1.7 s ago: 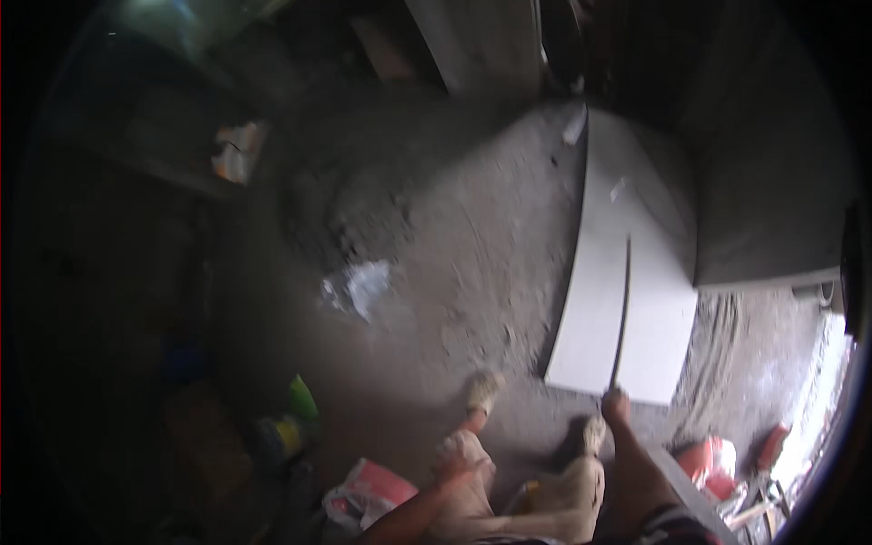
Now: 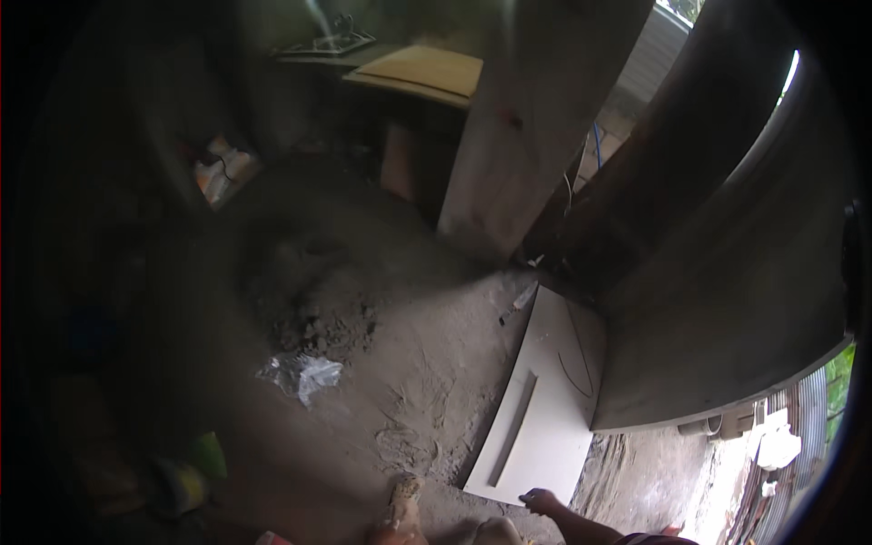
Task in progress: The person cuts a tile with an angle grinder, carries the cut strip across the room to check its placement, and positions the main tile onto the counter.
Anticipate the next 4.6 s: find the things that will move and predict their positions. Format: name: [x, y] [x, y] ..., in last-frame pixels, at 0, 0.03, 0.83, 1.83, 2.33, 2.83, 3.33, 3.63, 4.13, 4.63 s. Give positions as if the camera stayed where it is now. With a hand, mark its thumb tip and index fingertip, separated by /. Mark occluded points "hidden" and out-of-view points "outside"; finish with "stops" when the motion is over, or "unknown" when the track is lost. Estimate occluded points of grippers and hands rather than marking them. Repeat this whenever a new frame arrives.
left hand: [411, 531]/[398, 519] [408, 532]/[397, 521] [605, 121]/[608, 98] [379, 138]/[384, 123] [372, 69]/[371, 70] [363, 59]/[359, 63] [371, 72]/[365, 72] [369, 71]/[364, 73] stops
right hand: [516, 501]/[522, 503] [520, 494]/[526, 498] [528, 391]/[532, 395] [402, 157]/[402, 166] [439, 95]/[438, 102] [460, 88]/[475, 90] [472, 94]/[485, 99] [469, 94]/[484, 100] [465, 93]/[480, 99] [466, 92]/[476, 99]

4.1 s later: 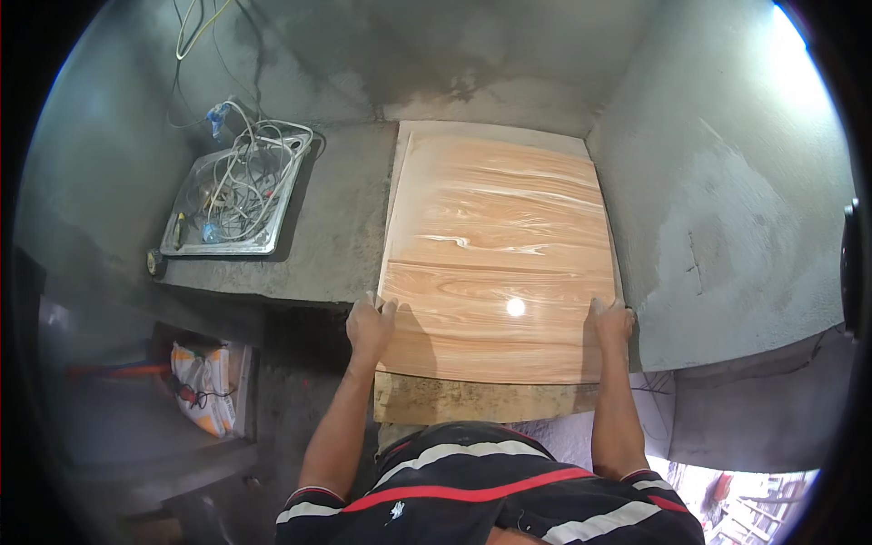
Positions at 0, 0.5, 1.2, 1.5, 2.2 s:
large wood-grain tile: [499, 245] [495, 249] [491, 249] [447, 280] [308, 452]
left hand: [391, 301]/[377, 303] [390, 290]/[371, 302] [367, 283]/[363, 294] [323, 368]/[325, 374] outside
right hand: [597, 303]/[617, 307] [600, 305]/[615, 312] [614, 289]/[606, 294] [607, 296]/[599, 301] [425, 361]/[436, 346]

